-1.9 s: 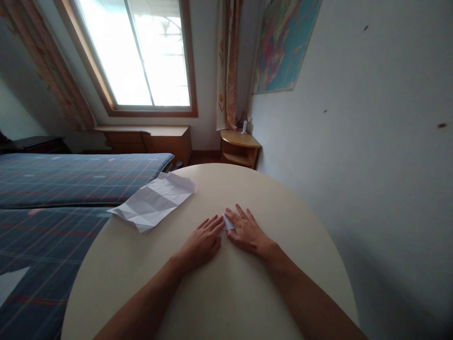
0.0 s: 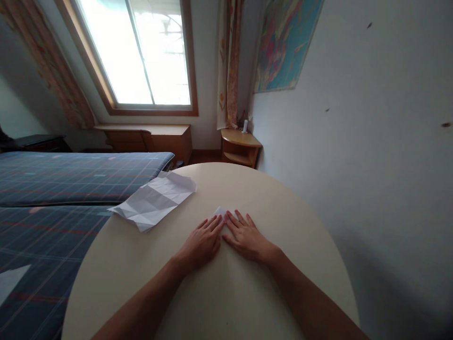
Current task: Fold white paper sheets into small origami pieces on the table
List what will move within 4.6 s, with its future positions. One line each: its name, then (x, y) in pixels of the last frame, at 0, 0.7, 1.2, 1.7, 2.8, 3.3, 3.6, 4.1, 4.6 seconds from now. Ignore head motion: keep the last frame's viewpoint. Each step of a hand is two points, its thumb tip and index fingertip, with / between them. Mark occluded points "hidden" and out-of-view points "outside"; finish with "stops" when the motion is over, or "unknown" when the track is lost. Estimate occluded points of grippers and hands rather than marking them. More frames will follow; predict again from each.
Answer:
left hand: (219, 239)/(228, 221) (217, 236)/(225, 222) (208, 229)/(213, 230) (213, 225)/(214, 230) (209, 223)/(213, 222) (209, 222)/(213, 221) (211, 222)/(213, 215) (211, 218)/(209, 208) (213, 217)/(207, 209)
right hand: (223, 235)/(223, 216) (229, 226)/(226, 217) (231, 223)/(226, 217) (230, 222)/(226, 219) (233, 218)/(229, 212) (236, 218)/(229, 211) (234, 217)/(227, 212) (224, 227)/(219, 231) (222, 229)/(216, 227)

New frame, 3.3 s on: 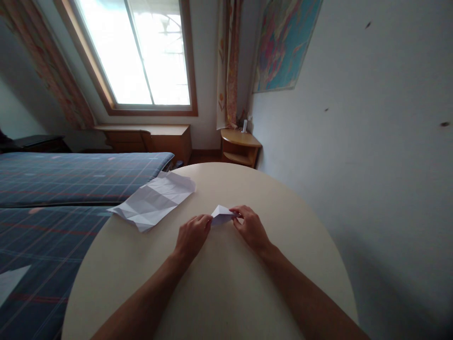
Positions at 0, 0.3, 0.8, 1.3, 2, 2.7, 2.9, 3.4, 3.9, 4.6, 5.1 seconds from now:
small white origami paper boat: (222, 214) (221, 215) (217, 214) (217, 213) (223, 218) (225, 229) (225, 229) (219, 228) (220, 229) (224, 227) (224, 226)
left hand: (208, 222)/(212, 220) (211, 221)/(213, 215) (211, 218)/(209, 208) (212, 216)/(207, 209) (223, 225)/(217, 218) (220, 223)/(220, 230) (219, 226)/(216, 230) (213, 224)/(217, 216) (215, 229)/(222, 219) stops
right hand: (236, 218)/(228, 211) (234, 217)/(227, 212) (224, 227)/(219, 231) (222, 229)/(216, 227) (222, 226)/(224, 216) (223, 225)/(227, 230) (223, 226)/(224, 220) (212, 241)/(217, 219) (217, 240)/(219, 220) (217, 265)/(222, 235) (216, 251)/(220, 228)

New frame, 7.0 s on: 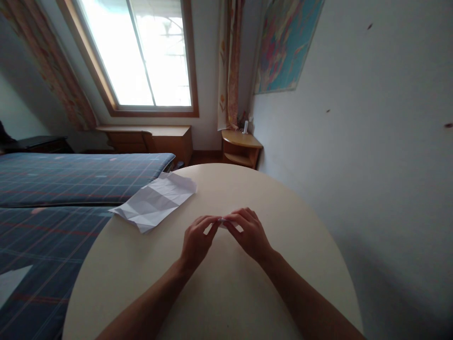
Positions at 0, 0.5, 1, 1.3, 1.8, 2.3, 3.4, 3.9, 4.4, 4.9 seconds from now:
small white origami paper boat: (222, 223) (223, 224) (224, 219) (223, 213) (226, 212) (228, 219) (222, 216) (218, 216) (218, 218) (225, 226)
left hand: (220, 223)/(222, 220) (218, 222)/(223, 220) (207, 213)/(209, 212) (201, 210)/(204, 209) (201, 211)/(204, 210) (209, 218)/(213, 216) (226, 223)/(228, 214) (228, 225)/(227, 217) stops
right hand: (225, 223)/(223, 220) (227, 219)/(225, 219) (239, 207)/(238, 208) (245, 204)/(243, 205) (250, 210)/(245, 205) (225, 232)/(227, 205) (227, 224)/(227, 223) (223, 230)/(220, 222) (223, 231)/(219, 217) (231, 218)/(228, 209)

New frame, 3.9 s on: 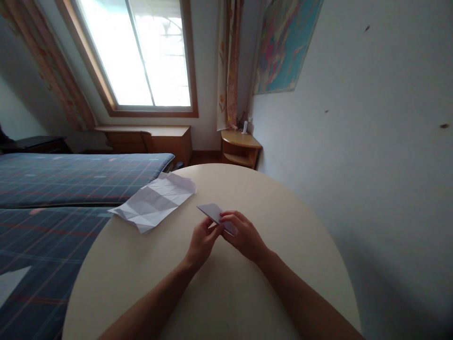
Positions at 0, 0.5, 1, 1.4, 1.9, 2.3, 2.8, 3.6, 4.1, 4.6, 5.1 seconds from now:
small white origami paper boat: (217, 216) (218, 218) (225, 226) (227, 234) (231, 240) (227, 237) (220, 228) (226, 242) (222, 244) (227, 240) (225, 240)
left hand: (227, 225)/(226, 217) (226, 226)/(225, 217) (224, 223)/(224, 216) (223, 224)/(223, 225) (226, 226)/(224, 230) (222, 222)/(220, 225) (212, 216)/(212, 220) (223, 226)/(224, 224) (225, 226)/(222, 228) (222, 228)/(222, 230) (221, 230)/(222, 229)
right hand: (222, 230)/(219, 222) (222, 231)/(218, 217) (230, 218)/(227, 209) (227, 221)/(226, 211) (225, 225)/(226, 217) (227, 224)/(223, 219) (228, 224)/(225, 226) (228, 218)/(224, 223) (229, 217)/(226, 221) (237, 211)/(228, 213) (224, 220)/(225, 215)

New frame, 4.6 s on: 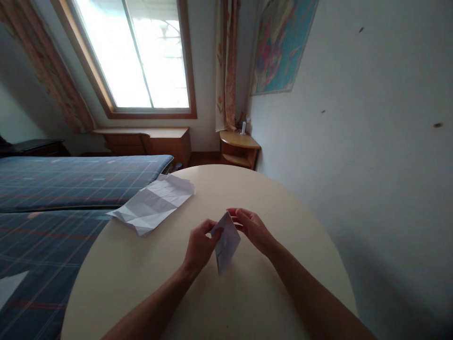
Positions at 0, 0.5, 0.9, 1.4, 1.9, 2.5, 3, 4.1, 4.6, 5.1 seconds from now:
small white origami paper boat: (226, 241) (224, 241) (226, 237) (226, 234) (228, 234) (226, 234) (229, 232) (217, 239) (217, 231) (221, 215)
left hand: (221, 228)/(221, 231) (220, 231)/(221, 229) (223, 231)/(221, 232) (222, 234)/(221, 234) (223, 237)/(222, 237) (226, 229)/(224, 230) (224, 226)/(225, 218) (205, 215)/(202, 207) (199, 213)/(200, 214) (194, 210)/(199, 214)
right hand: (235, 212)/(227, 213) (223, 220)/(224, 216) (226, 221)/(226, 214) (229, 223)/(229, 212) (232, 222)/(230, 214) (226, 221)/(225, 218) (232, 213)/(229, 216) (224, 223)/(224, 213) (229, 250)/(228, 244) (245, 214)/(243, 215)

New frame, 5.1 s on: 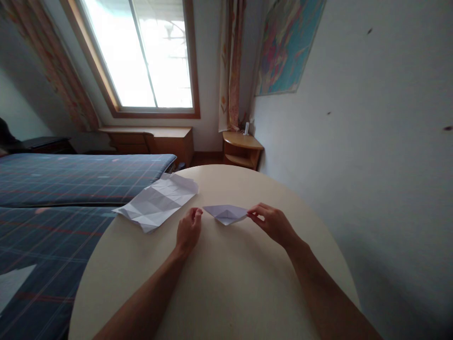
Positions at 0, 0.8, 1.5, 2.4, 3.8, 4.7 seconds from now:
small white origami paper boat: (226, 214) (267, 181) (264, 177) stops
creased white paper sheet: (157, 202) (157, 202) (157, 202) (158, 202) (237, 235) (236, 235)
left hand: (199, 209)/(203, 213) (212, 224)/(212, 213) (212, 223)/(212, 212) (190, 217)/(182, 207) (212, 231)/(216, 230) (219, 227)/(220, 213)
right hand: (250, 215)/(247, 215) (275, 190)/(275, 190) (270, 184)/(270, 186) (251, 213)/(252, 207) (228, 234)/(226, 220) (225, 226)/(226, 211)

